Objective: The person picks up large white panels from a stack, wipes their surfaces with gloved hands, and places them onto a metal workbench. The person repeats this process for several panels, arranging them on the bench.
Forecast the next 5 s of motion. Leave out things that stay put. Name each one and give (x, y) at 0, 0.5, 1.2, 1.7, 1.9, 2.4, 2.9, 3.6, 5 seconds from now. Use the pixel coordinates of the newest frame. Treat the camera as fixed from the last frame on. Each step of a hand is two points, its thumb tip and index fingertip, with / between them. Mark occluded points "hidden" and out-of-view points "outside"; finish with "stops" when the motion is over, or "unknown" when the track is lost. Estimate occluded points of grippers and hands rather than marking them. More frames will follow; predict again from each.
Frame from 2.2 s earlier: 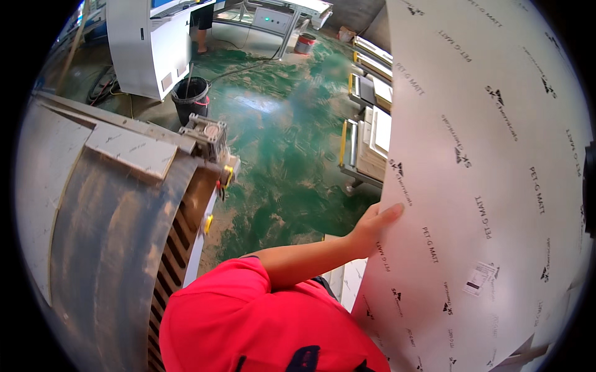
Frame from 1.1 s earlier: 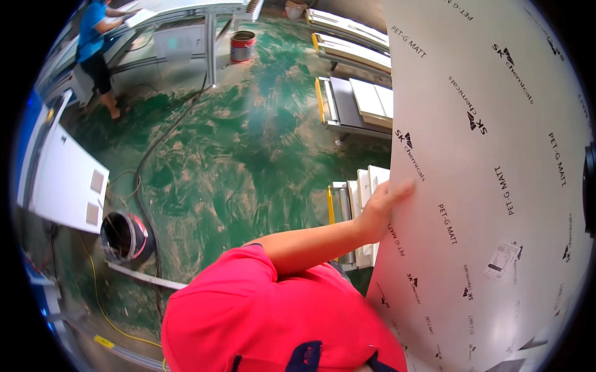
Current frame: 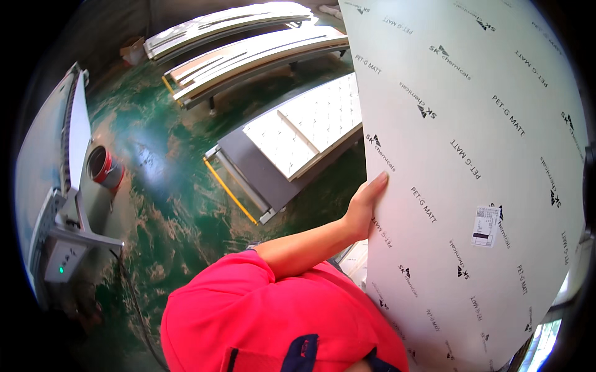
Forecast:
large white film-covered panel: (466, 191) (461, 119) (454, 91) (447, 88) (444, 102) (410, 122) (378, 130) (374, 148) (374, 168)
left hand: (384, 173)/(404, 177) (400, 107)/(416, 117) unknown
right hand: (486, 277)/(489, 272) (518, 238)/(521, 235) (551, 203)/(553, 202) (556, 167)/(557, 170) (550, 168)/(551, 170) (520, 122)/(522, 127) (460, 73)/(464, 80) (431, 76)/(437, 78) (413, 104)/(415, 106)

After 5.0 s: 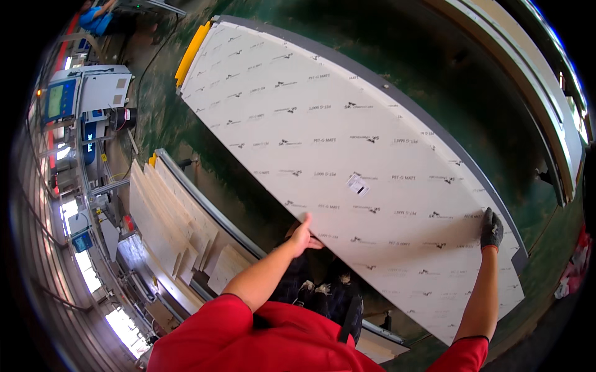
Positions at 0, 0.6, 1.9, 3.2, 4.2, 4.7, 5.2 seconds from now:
large white film-covered panel: (354, 172) (388, 186) (354, 174) (182, 101) stops
thin twisted white scrap strip: hidden hidden hidden hidden hidden (175, 85) (190, 96)
left hand: (310, 216)/(321, 228) (324, 219)/(319, 224) (313, 209)/(311, 211) (198, 244)/(205, 246) (173, 209)/(179, 211) (175, 209)/(181, 211) (178, 209)/(184, 211)
right hand: (491, 209)/(490, 212) (385, 263)/(390, 262) (400, 244)/(415, 241) (208, 71)/(209, 57) (187, 103)/(188, 95) (173, 89)/(176, 80) (192, 110)/(194, 108)

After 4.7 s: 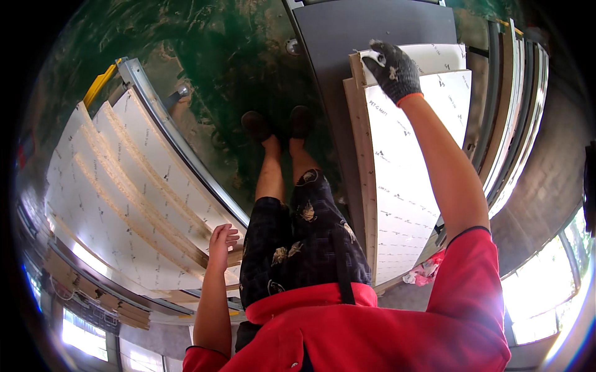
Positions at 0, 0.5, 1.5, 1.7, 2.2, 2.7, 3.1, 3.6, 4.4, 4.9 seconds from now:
thin twisted white scrap strip: (371, 56) (364, 87) (318, 123) (251, 176) (153, 277) (146, 336) (143, 343) (91, 278) (194, 131) hidden
left hand: (226, 226)/(231, 226) (230, 225)/(235, 224) (231, 206)/(242, 205) (220, 202)/(235, 202) (114, 271)/(141, 238) (147, 343)/(151, 313) (135, 342)/(138, 316) (73, 287)/(97, 276) (165, 138)/(175, 127) (223, 33)/(196, 128)
right hand: (364, 58)/(376, 48) (358, 118)/(361, 117) (266, 184)/(279, 134) (237, 238)/(232, 190) (232, 299)/(168, 289) (242, 341)/(170, 348) (247, 348)/(160, 359) unknown

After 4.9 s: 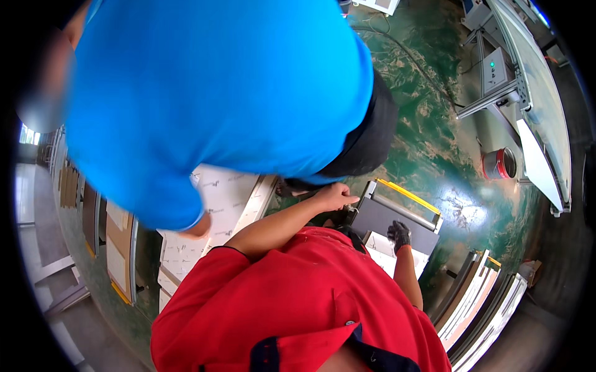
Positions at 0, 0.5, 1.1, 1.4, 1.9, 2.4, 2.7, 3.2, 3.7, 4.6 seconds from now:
thin twisted white scrap strip: hidden hidden (295, 221) (285, 231) (270, 246) (281, 173) (284, 115) (290, 43) hidden hidden
left hand: (357, 201)/(344, 205) (302, 224)/(297, 229) (285, 218)/(285, 218) (266, 239)/(268, 239) (261, 230)/(263, 241) (274, 161)/(275, 163) (283, 103)/(284, 104) (289, 38)/(282, 42) (236, 63)/(235, 69) outside
right hand: (396, 222)/(394, 222) (401, 175)/(392, 176) (365, 193)/(361, 190) (371, 236)/(371, 236) (342, 154)/(342, 158) (350, 141)/(351, 143) (393, 116)/(393, 119) (366, 98)/(366, 100) (337, 15)/(337, 19) (294, 3)/(293, 5)

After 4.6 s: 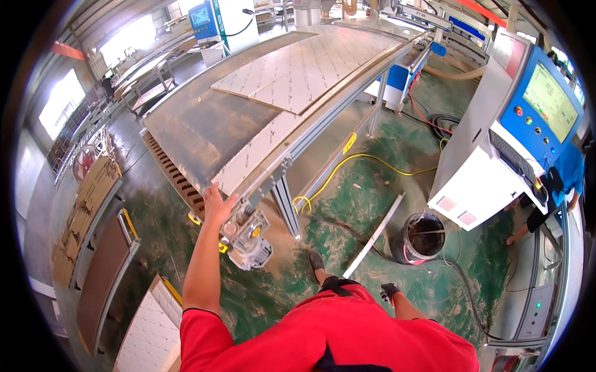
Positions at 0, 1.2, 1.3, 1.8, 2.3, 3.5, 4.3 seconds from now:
narrow white panel offcut: (256, 152) (274, 112) (275, 118) (283, 142) (290, 140) (269, 128) (241, 196)
left hand: (235, 197)/(217, 185) (237, 157)/(232, 124) (240, 159)/(237, 125) (255, 191)/(244, 161) (264, 192)/(246, 167) (269, 212)/(241, 195) (217, 291)/(190, 270)
right hand: (380, 284)/(379, 288) (303, 135)/(293, 137) (303, 129)/(291, 130) (291, 134)/(282, 132) (287, 138)/(292, 132) (250, 131)/(255, 113) (292, 122)/(277, 111)

